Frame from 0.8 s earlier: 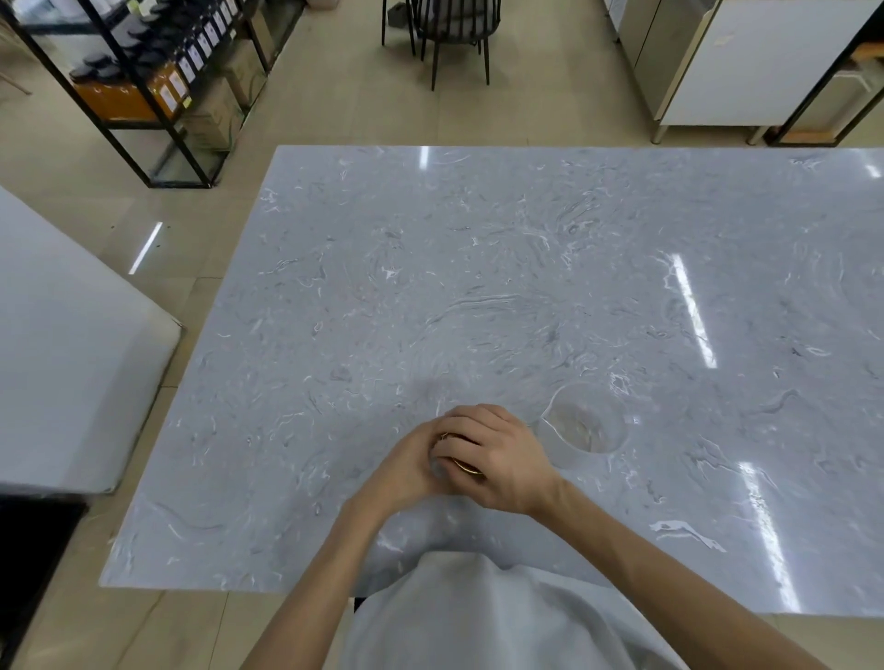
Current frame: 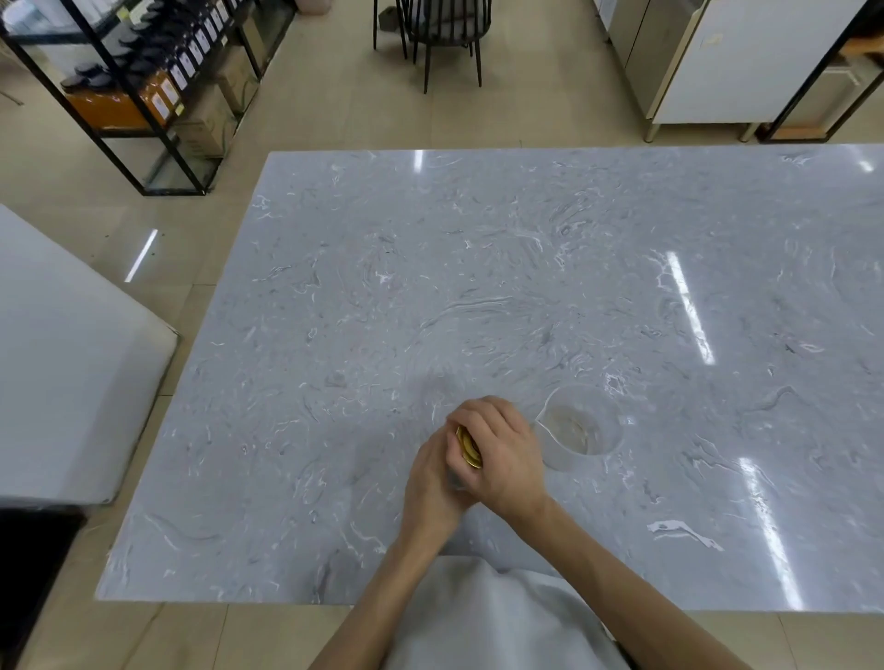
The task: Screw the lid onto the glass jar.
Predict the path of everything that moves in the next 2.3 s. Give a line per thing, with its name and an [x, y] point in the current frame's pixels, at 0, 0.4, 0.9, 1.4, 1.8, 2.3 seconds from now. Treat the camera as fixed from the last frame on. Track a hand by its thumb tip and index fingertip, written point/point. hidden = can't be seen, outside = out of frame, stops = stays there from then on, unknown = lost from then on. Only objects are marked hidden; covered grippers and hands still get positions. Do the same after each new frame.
gold metal lid: [475, 445] [478, 430] [473, 416] [478, 401] [465, 283] [458, 236]
glass jar with handle: hidden [468, 463] [476, 444] [486, 423] [474, 302] [467, 254]
clear plastic measuring cup: [579, 426] [579, 426] [579, 426] [565, 404] [557, 308] [562, 259]
left hand: [489, 461]/[472, 433] [495, 460]/[454, 399] [491, 459]/[474, 385] [494, 449]/[492, 377] [483, 323]/[471, 261] [475, 275]/[461, 221]
right hand: [452, 430]/[454, 418] [463, 450]/[479, 389] [504, 432]/[498, 350] [553, 434]/[583, 359] [549, 325]/[574, 266] [554, 277]/[574, 219]

